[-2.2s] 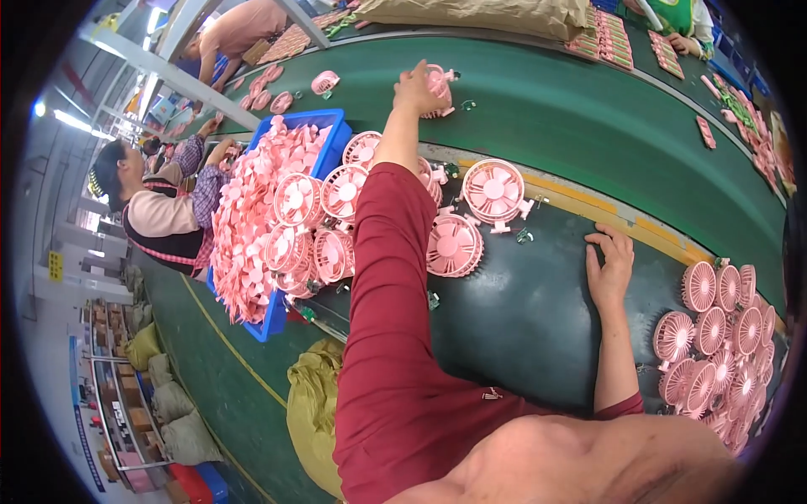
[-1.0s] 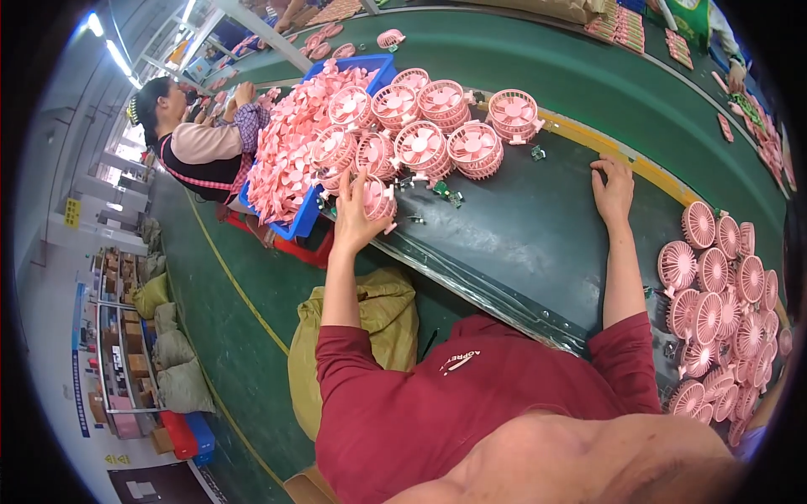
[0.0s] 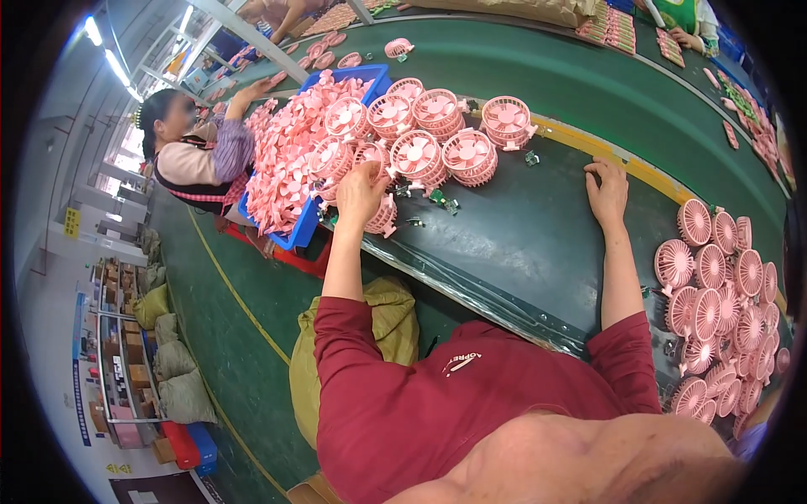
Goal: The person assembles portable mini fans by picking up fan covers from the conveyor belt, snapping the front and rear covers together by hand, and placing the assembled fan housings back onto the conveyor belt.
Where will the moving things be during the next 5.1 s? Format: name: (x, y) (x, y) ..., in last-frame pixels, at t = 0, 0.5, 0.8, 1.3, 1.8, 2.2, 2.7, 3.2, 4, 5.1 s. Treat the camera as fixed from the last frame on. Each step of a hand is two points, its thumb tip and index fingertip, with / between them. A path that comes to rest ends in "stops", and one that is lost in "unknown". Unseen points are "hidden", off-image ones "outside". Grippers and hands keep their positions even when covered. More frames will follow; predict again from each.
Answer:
left hand: (380, 177)/(372, 163) (375, 178)/(380, 169) (381, 177)/(383, 168) (498, 196)/(503, 176) (615, 195)/(617, 185) (602, 180)/(603, 175) stops

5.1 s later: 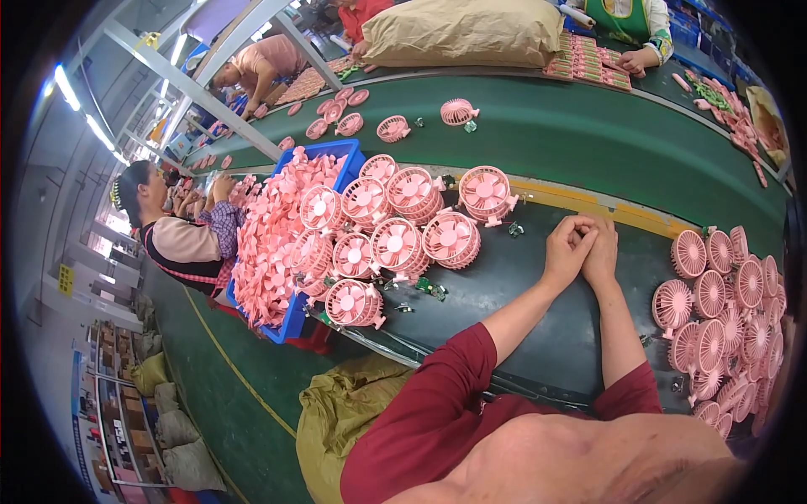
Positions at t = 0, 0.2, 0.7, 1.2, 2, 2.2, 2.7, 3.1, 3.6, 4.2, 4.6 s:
left hand: (590, 234)/(586, 222) (589, 234)/(585, 223) (589, 232)/(586, 223) (589, 269)/(601, 275) (478, 332)/(460, 351) (509, 299)/(481, 343) (484, 309)/(493, 358) (598, 324)/(605, 354) (630, 337)/(640, 361) (635, 366)/(650, 381) (633, 377)/(649, 386)

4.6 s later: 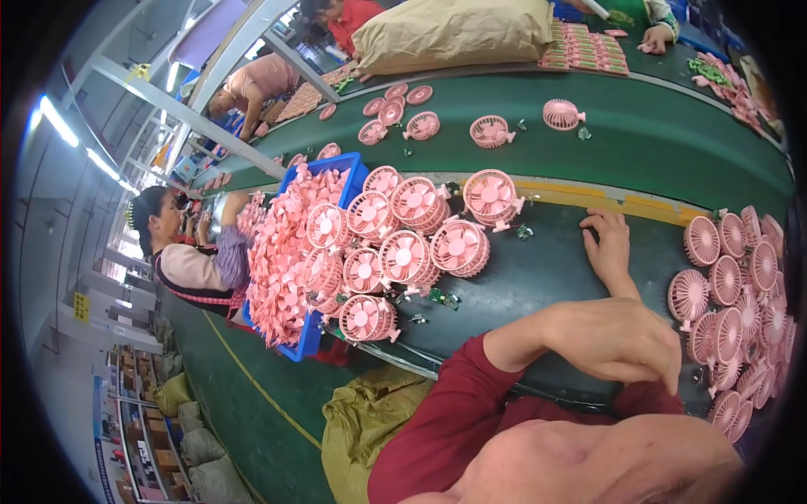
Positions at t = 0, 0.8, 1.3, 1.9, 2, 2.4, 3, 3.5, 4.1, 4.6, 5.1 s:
pink fan housing with blades: (561, 115) (561, 115) (562, 105) (532, 111) (527, 117) (546, 127) (459, 108) (346, 185) (353, 182) stops
pink fan housing with blades: (489, 131) (489, 131) (489, 131) (489, 131) (489, 131) (519, 138) (433, 130) (341, 199) (360, 191) (373, 186) (373, 186)
pink fan housing with blades: (422, 125) (422, 125) (422, 125) (422, 125) (422, 125) (422, 125) (422, 125) (422, 125) (422, 125) (422, 125) (481, 94)
left hand: (648, 381)/(665, 389) (567, 201)/(568, 189) (579, 205)/(582, 194) (585, 206)/(585, 194) (583, 207)/(583, 195) (585, 206)/(585, 195) (585, 207)/(585, 196) (587, 217)/(592, 202) (607, 227)/(594, 210) (608, 222)/(601, 207) (596, 222)/(598, 214)
right hand: (587, 234)/(585, 226) (578, 154)/(579, 133) (572, 116)/(584, 97) (550, 81)/(562, 100) (542, 89)/(558, 99) (558, 117)/(567, 120) (486, 101)/(501, 110) (363, 164)/(382, 170) (366, 158)/(374, 172) (460, 124)/(460, 110) (500, 116)/(501, 85)

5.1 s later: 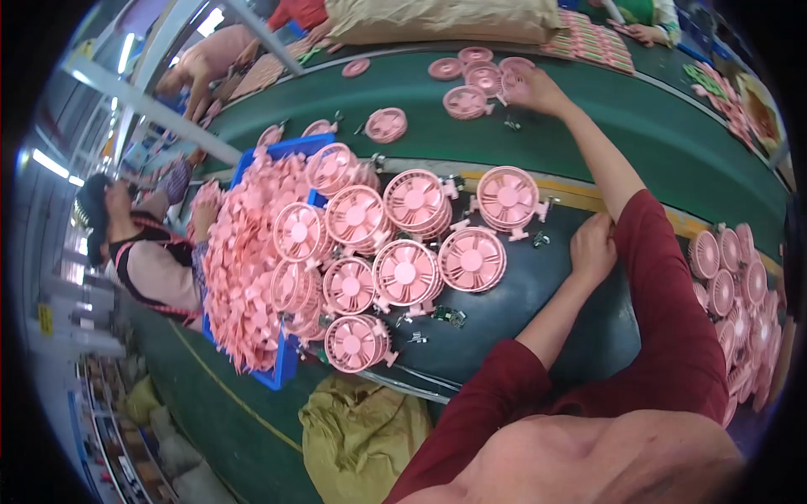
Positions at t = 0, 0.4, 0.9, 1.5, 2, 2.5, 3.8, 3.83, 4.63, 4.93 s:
pink fan housing with blades: (517, 79) (464, 96) (434, 93) (403, 116) (386, 103) (304, 290) (334, 299) stops
pink fan housing with blades: (465, 102) (466, 108) (438, 103) (411, 124) (398, 110) (329, 288) (353, 295) stops
pink fan housing with blades: (386, 125) (386, 125) (386, 125) (403, 138) (349, 167) (293, 351) hidden hidden hidden hidden
round pink fan grille: (445, 69) (445, 69) (445, 69) (445, 69) (445, 69) (445, 69) (445, 69) (445, 69) (445, 69) (574, 78)
round pink fan grille: (483, 82) (483, 82) (483, 82) (483, 82) (483, 82) (483, 82) (483, 82) (483, 82) (602, 157) (605, 165)
round pink fan grille: (475, 55) (475, 55) (475, 55) (475, 55) (475, 55) (475, 55) (475, 55) (475, 55) (576, 120) (563, 142)
round pink fan grille: (480, 71) (480, 71) (480, 71) (480, 71) (480, 71) (480, 71) (480, 71) (480, 71) (601, 131) (628, 358)
round pink fan grille: (441, 77) (441, 77) (441, 77) (441, 77) (441, 77) (441, 77) (441, 77) (441, 77) (638, 132) (644, 143)
left hand: (608, 230)/(611, 222) (611, 235)/(608, 219) (609, 234)/(605, 219) (600, 228)/(603, 215) (623, 235)/(613, 218) (619, 224)/(612, 202) (604, 229)/(609, 221) (602, 230)/(607, 221) (588, 224)/(586, 201) (589, 221)/(579, 194)
right hand: (504, 102)/(506, 68) (467, 126)/(456, 90) (438, 120)/(436, 85) (415, 144)/(399, 104) (415, 129)/(396, 85) (363, 305)/(308, 261) (547, 98)/(546, 72) (553, 95)/(550, 69) (578, 129)/(582, 128) (545, 96)/(544, 86)

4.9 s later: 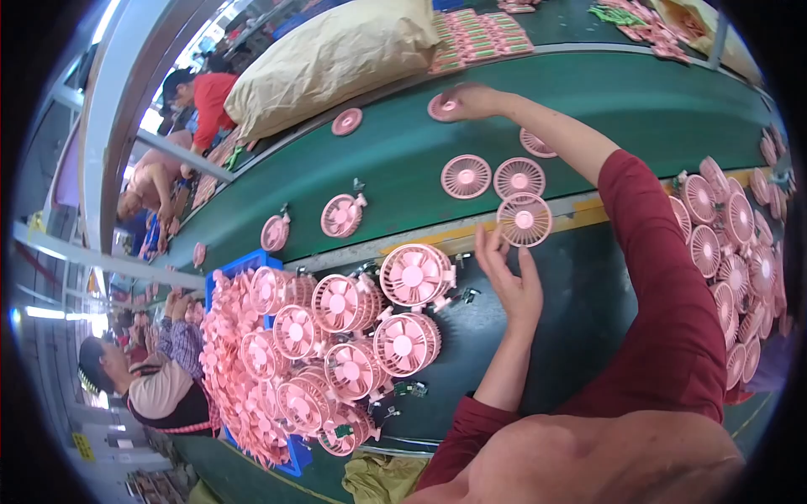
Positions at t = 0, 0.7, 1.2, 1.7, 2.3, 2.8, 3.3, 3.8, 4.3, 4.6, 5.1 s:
pink fan housing with blades: (342, 215) (342, 215) (342, 215) (342, 215) (342, 215) (342, 215) (342, 215) (342, 215) (342, 215) (409, 200) (512, 181)
round pink fan grille: (347, 121) (347, 121) (347, 121) (347, 121) (385, 100) (437, 138) (437, 147) (502, 239) (593, 271) (574, 266) (601, 254)
round pink fan grille: (445, 107) (449, 260) (551, 124) (500, 149) (384, 127) (411, 168) (441, 151) (508, 236) (577, 291) stops
round pink fan grille: (520, 180) (546, 246) (568, 325) stops
round pink fan grille: (465, 176) (533, 226) (549, 260) stops
left hand: (520, 246)/(499, 225) (512, 241)/(482, 223) (523, 237)/(505, 219) (519, 241)/(506, 220) (517, 245)/(511, 228) (515, 239)/(512, 224) (517, 234)/(515, 221) (533, 232)/(541, 227) (515, 218)/(515, 207) (476, 154)/(458, 133) (481, 169)/(472, 169)
right hand: (444, 122)/(442, 110) (507, 216)/(486, 209) (567, 124)/(558, 111) (500, 145)/(503, 143) (396, 132)/(385, 121) (472, 130)/(477, 134) (463, 150)/(456, 122) (531, 208)/(529, 174) (571, 210)/(570, 199) (550, 202)/(547, 192) (555, 197)/(553, 173)

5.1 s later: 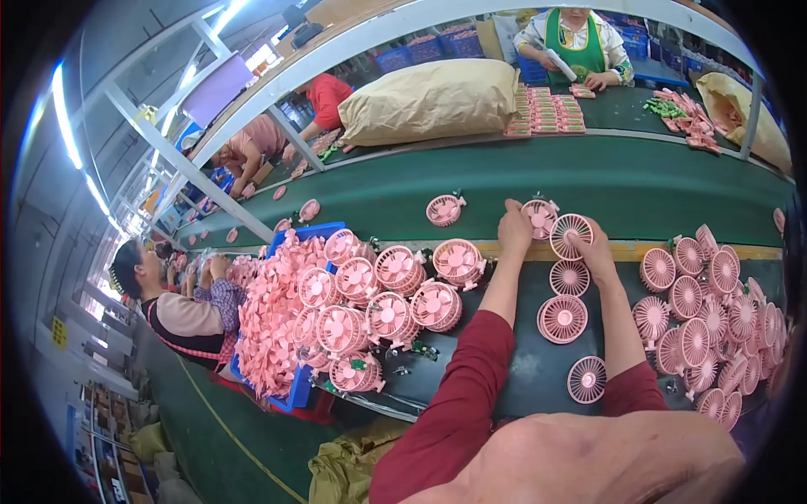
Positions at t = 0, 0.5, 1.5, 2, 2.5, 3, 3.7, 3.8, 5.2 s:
pink fan housing with blades: (538, 218) (539, 254) (522, 237) (579, 220) stops
pink fan housing with blades: (444, 209) (444, 209) (444, 209) (444, 209) (499, 208) (520, 227) (510, 245) (509, 244) (565, 225)
round pink fan grille: (571, 237) (548, 246) (528, 234) (578, 216) stops
round pink fan grille: (562, 318) (562, 318) (562, 318) (562, 318) (557, 311) (576, 249) (538, 256) (537, 256) (533, 225)
left hand: (521, 210)/(515, 210) (520, 229)/(544, 227) (530, 235)/(530, 232) (521, 201)/(502, 188) (496, 210)/(484, 204) (508, 210)/(515, 207) (511, 239)/(536, 233) (510, 239)/(534, 232) (497, 232)/(488, 226)
right hand: (567, 235)/(570, 220) (555, 246)/(553, 219) (547, 245)/(541, 221) (575, 254)/(585, 225) (552, 328)/(550, 286) (577, 252)/(581, 245) (529, 278)/(536, 264) (527, 276)/(535, 260) (511, 221)/(512, 204)

